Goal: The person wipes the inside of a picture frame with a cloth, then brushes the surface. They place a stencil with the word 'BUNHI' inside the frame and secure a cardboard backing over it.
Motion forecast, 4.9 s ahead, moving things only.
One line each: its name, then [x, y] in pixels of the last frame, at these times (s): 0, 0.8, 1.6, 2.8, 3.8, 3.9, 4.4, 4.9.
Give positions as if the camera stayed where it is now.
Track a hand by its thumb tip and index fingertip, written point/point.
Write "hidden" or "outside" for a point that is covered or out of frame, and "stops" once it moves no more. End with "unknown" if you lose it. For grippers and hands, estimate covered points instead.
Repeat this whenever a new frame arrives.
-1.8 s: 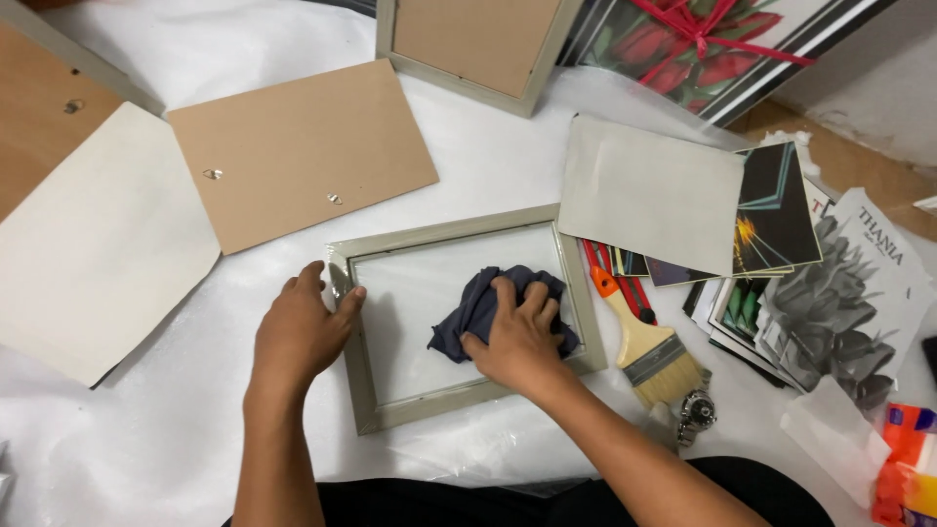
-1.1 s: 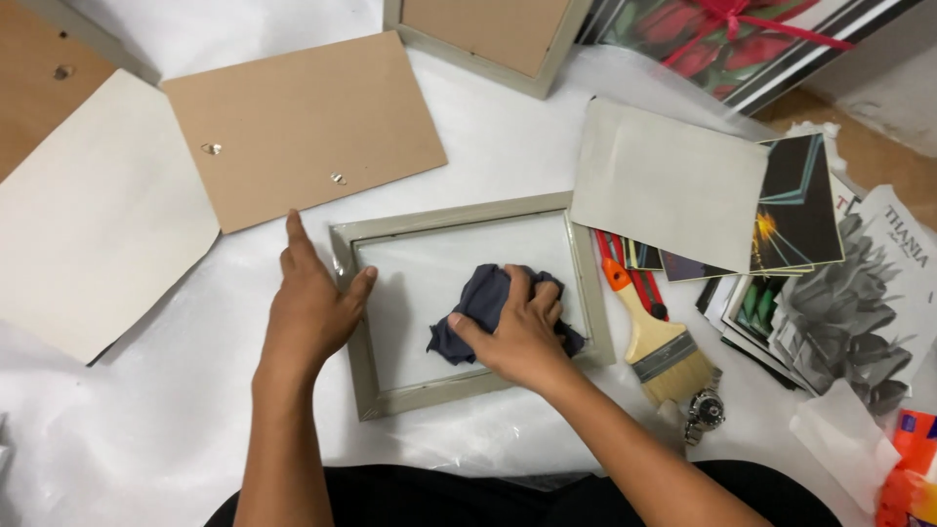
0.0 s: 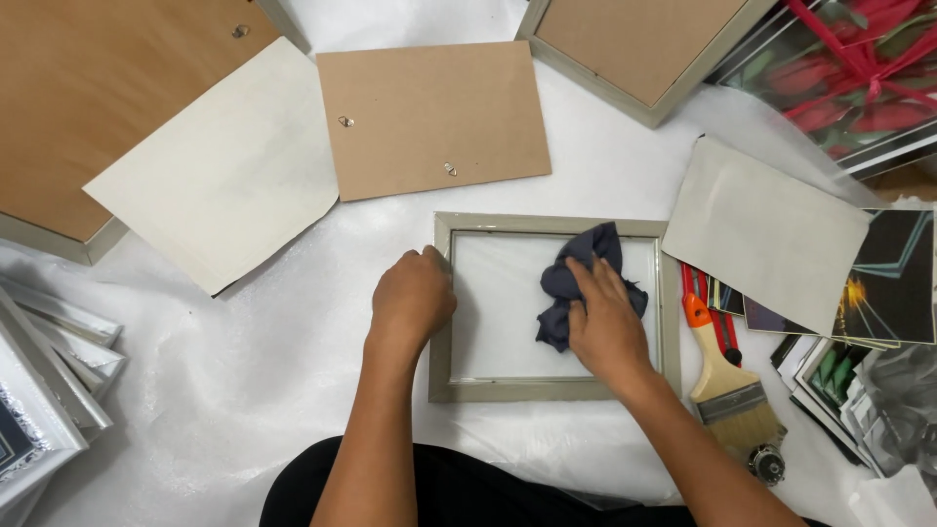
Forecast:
dark navy cloth: [586, 281] [569, 298] [605, 297] [502, 279] [542, 310] [564, 299] [602, 313] [622, 190]
left hand: [439, 295]/[428, 272] [437, 299]/[422, 270] [495, 265]/[432, 207] [434, 204]/[331, 168] [440, 213]/[347, 168] [445, 213]/[356, 169] [455, 210]/[368, 168] [465, 212]/[428, 187]
right hand: [580, 304]/[569, 262] [551, 320]/[548, 273] [584, 309]/[611, 269] [482, 311]/[458, 266] [567, 338]/[524, 350] [582, 325]/[538, 328] [610, 324]/[572, 317] [648, 169]/[654, 154]

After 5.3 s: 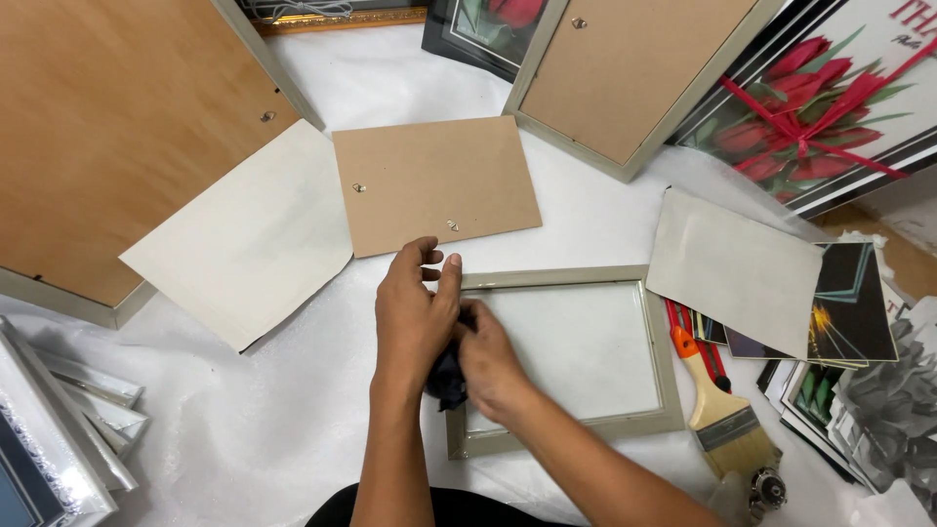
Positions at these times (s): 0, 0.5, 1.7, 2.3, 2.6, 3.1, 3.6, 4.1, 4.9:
dark navy cloth: [448, 373] [333, 413] stops
wooden paintbrush with orange-tipped handle: [717, 407] [717, 407] [552, 375] [514, 400] [559, 381] [598, 372] [681, 355] [683, 308] [529, 348]
left hand: [452, 261]/[432, 249] [476, 284]/[450, 274] [446, 335]/[423, 315] [447, 333]/[423, 311] [451, 333]/[425, 313] [458, 336]/[427, 317] [461, 337]/[429, 315] [459, 341]/[430, 317] [440, 345]/[424, 318]
right hand: [447, 332]/[443, 309] [563, 376]/[553, 365] [590, 386]/[580, 362] [550, 409]/[536, 390] [580, 391]/[570, 370] [624, 377]/[610, 368] [697, 336]/[704, 361] [699, 299]/[695, 308] [555, 369]/[545, 354]

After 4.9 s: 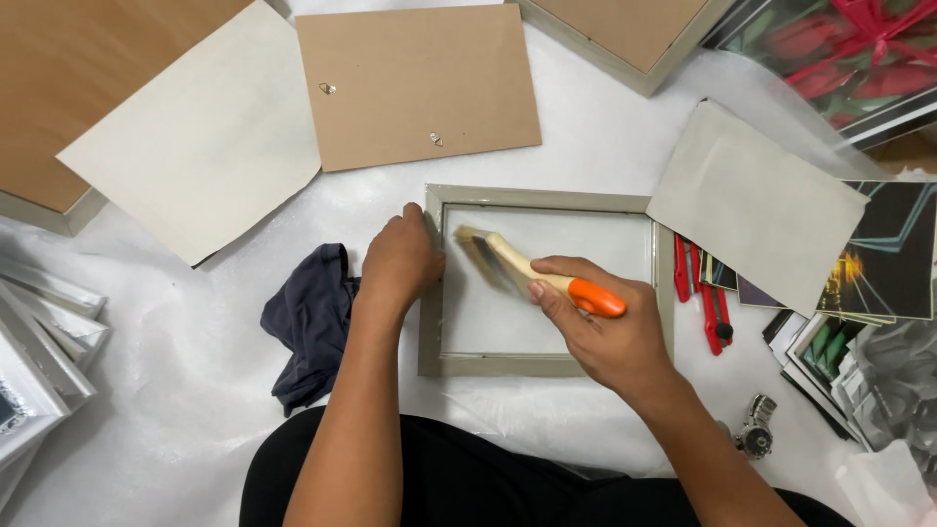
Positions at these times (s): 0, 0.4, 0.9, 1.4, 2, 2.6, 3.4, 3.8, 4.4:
wooden paintbrush with orange-tipped handle: [515, 263] [510, 297] [546, 251] [698, 249] [639, 268] [505, 282] [679, 299] [591, 268] [589, 266]
right hand: [543, 289]/[533, 272] [536, 286]/[526, 280] [564, 253]/[563, 241] [716, 246]/[711, 242] [633, 283]/[634, 283] [532, 300]/[523, 282] [701, 290]/[696, 285] [618, 269]/[609, 252] [616, 264]/[607, 254]

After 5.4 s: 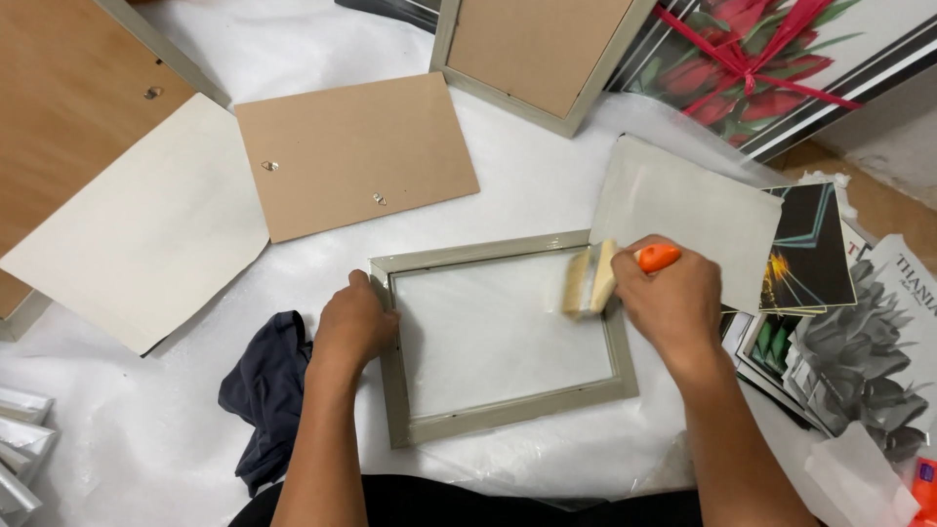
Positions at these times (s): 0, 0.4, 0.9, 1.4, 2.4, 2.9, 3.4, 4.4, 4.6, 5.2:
wooden paintbrush with orange-tipped handle: [603, 274] [597, 291] [476, 332] [457, 320] [543, 325] [497, 311] [494, 298] [614, 310] [520, 323] [461, 343]
right hand: [622, 262]/[616, 267] [608, 289]/[607, 291] [490, 347]/[485, 353] [477, 332]/[468, 332] [570, 319]/[556, 309] [524, 308]/[516, 298] [527, 296]/[517, 286] [635, 304]/[629, 309] [529, 336]/[530, 340] [485, 347]/[479, 349]

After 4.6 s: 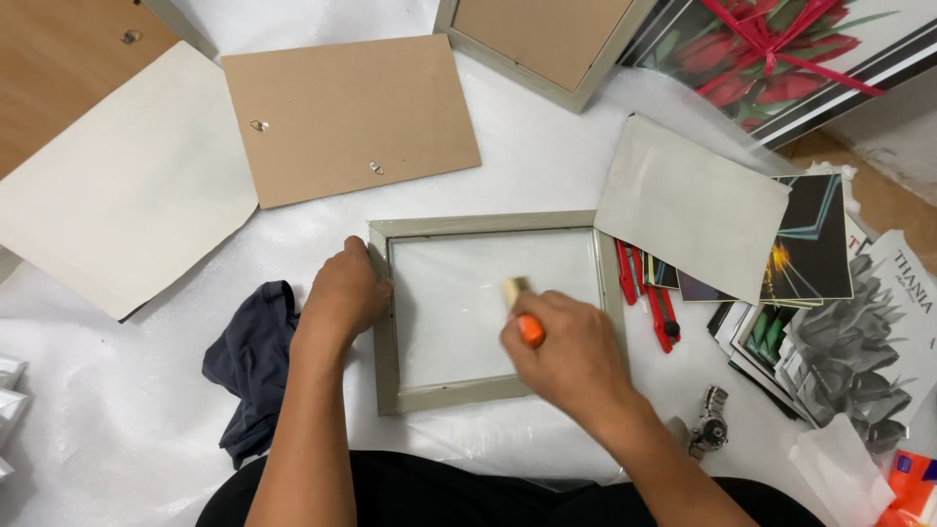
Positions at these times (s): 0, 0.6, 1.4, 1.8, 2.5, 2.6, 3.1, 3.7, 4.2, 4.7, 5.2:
wooden paintbrush with orange-tipped handle: [520, 303] [458, 323] [447, 289] [588, 245] [569, 302] [505, 313] [469, 324] [510, 267] [476, 287] [443, 312] [454, 340]
left hand: [380, 286]/[359, 266] [379, 287]/[356, 265] [378, 290]/[357, 268] [382, 293]/[357, 269] [385, 267]/[345, 250] [394, 262]/[355, 246] [413, 275]/[412, 260] [449, 295]/[451, 263] [375, 218]/[357, 207] stops
right hand: [528, 317]/[529, 320] [484, 327]/[477, 329] [473, 293]/[463, 278] [602, 244]/[602, 240] [568, 309]/[568, 318] [505, 330]/[511, 340] [480, 350]/[481, 351] [566, 241]/[548, 242] [486, 288]/[487, 262] [451, 317]/[452, 292] [461, 344]/[454, 317]

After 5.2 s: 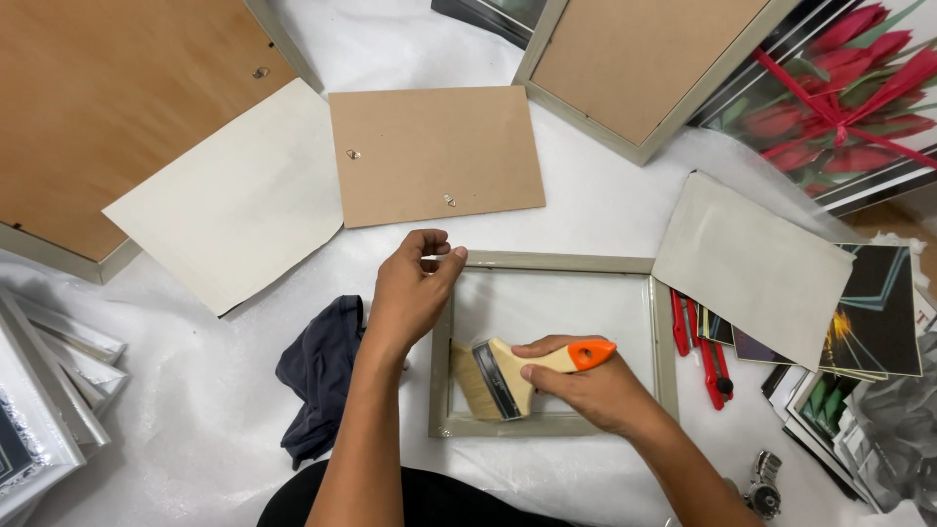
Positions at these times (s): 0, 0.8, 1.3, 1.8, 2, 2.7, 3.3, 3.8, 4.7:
wooden paintbrush with orange-tipped handle: [517, 373] [537, 371] [647, 357] [662, 296] [584, 311] [570, 304] [481, 230] [407, 196] [408, 206]
left hand: [461, 253]/[443, 244] [459, 254]/[437, 245] [455, 255]/[432, 244] [459, 273]/[428, 253] [463, 282]/[438, 260] [512, 323]/[510, 302] [442, 227]/[428, 239] [384, 232]/[344, 234] [413, 230]/[345, 225]
right hand: [524, 378]/[517, 351] [548, 379]/[536, 361] [649, 366]/[656, 356] [664, 299]/[670, 285] [581, 341]/[574, 315] [588, 296]/[588, 277] [562, 310]/[553, 302] [558, 332]/[550, 318] [740, 381]/[738, 375]

